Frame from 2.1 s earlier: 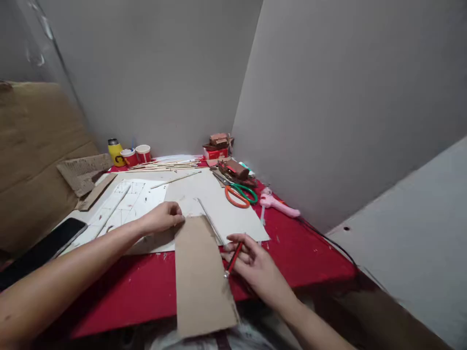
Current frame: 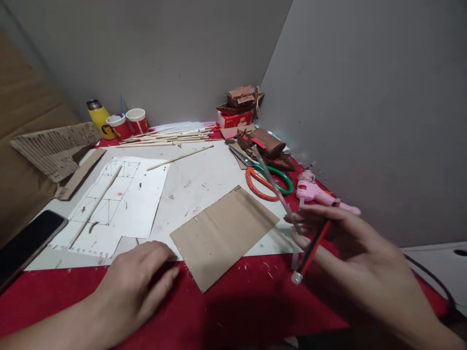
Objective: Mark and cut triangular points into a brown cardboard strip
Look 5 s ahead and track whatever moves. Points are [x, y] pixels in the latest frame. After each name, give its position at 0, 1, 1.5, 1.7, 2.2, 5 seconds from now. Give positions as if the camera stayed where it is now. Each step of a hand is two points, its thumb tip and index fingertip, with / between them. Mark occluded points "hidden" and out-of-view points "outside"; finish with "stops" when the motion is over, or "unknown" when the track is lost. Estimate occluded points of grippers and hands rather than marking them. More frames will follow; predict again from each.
clear plastic ruler: [274, 187] [241, 194] [199, 230] [200, 228] [200, 229] [198, 232]
red and black pencil: [312, 248] [278, 229] [237, 241] [239, 243] [239, 243] [235, 240]
left hand: [173, 273]/[181, 266] [180, 273]/[190, 254] [171, 274]/[189, 258] [176, 262]/[186, 241] [181, 261]/[185, 242] [174, 269]/[191, 243]
right hand: [295, 233]/[297, 211] [272, 224]/[267, 205] [242, 242]/[218, 228] [243, 243]/[219, 229] [240, 239]/[220, 229] [235, 237]/[213, 234]

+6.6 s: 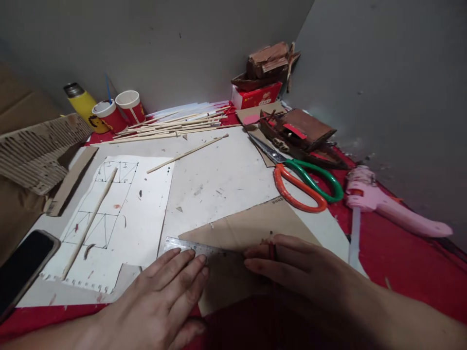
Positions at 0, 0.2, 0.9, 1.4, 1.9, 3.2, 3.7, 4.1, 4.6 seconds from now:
red and black pencil: [274, 272] [272, 265] [273, 266] [283, 240] [283, 243] [272, 270] stops
left hand: [205, 319]/[209, 273] [204, 318]/[210, 271] [200, 311]/[211, 269] [205, 310]/[212, 268] [197, 312]/[210, 274] stops
right hand: [268, 268]/[243, 266] [271, 271]/[244, 269] [273, 272]/[244, 271] [284, 229]/[261, 210] [280, 233]/[257, 216] [276, 291]/[251, 288] stops

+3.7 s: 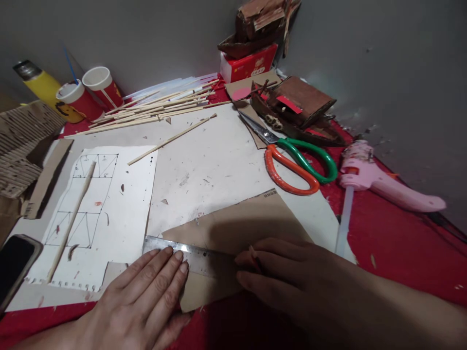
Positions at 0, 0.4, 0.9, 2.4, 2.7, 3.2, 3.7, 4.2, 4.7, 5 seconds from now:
red and black pencil: [255, 259] [256, 258] [256, 257] [254, 258] [253, 258] [250, 259] stops
right hand: [260, 283]/[235, 280] [260, 281]/[235, 279] [260, 283]/[234, 279] [254, 294]/[228, 281] [255, 297]/[229, 283] [255, 289]/[227, 283] [250, 297]/[224, 287] [246, 307]/[222, 293] [249, 299]/[223, 292] [251, 298]/[224, 289]

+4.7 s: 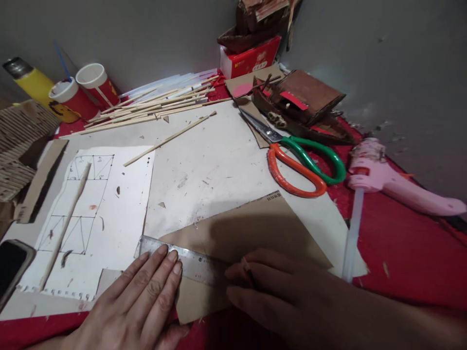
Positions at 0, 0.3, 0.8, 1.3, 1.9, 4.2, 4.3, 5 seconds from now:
red and black pencil: [248, 271] [249, 269] [250, 266] [252, 264] [252, 264] hidden hidden [263, 275]
left hand: [186, 316]/[183, 274] [185, 317]/[182, 273] [184, 316]/[182, 273] [184, 312]/[184, 270] [184, 312]/[184, 269] [182, 306]/[183, 268] [181, 305]/[183, 267] [176, 307]/[182, 267]
right hand: [251, 311]/[223, 303] [253, 310]/[224, 300] [252, 307]/[222, 292] stops

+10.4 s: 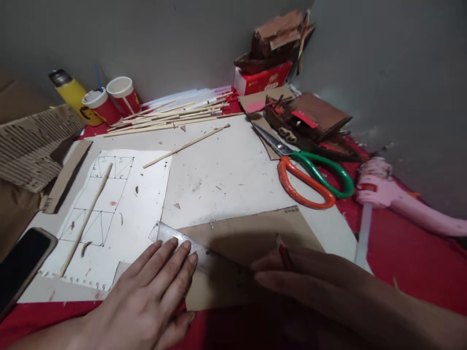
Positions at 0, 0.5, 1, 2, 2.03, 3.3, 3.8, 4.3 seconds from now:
clear plastic ruler: [213, 261] [206, 263] [207, 260] [206, 258] [206, 258] [205, 259] [206, 259] [202, 265]
red and black pencil: [256, 251] [241, 227] [222, 217] [221, 212] [222, 211] hidden hidden [273, 296]

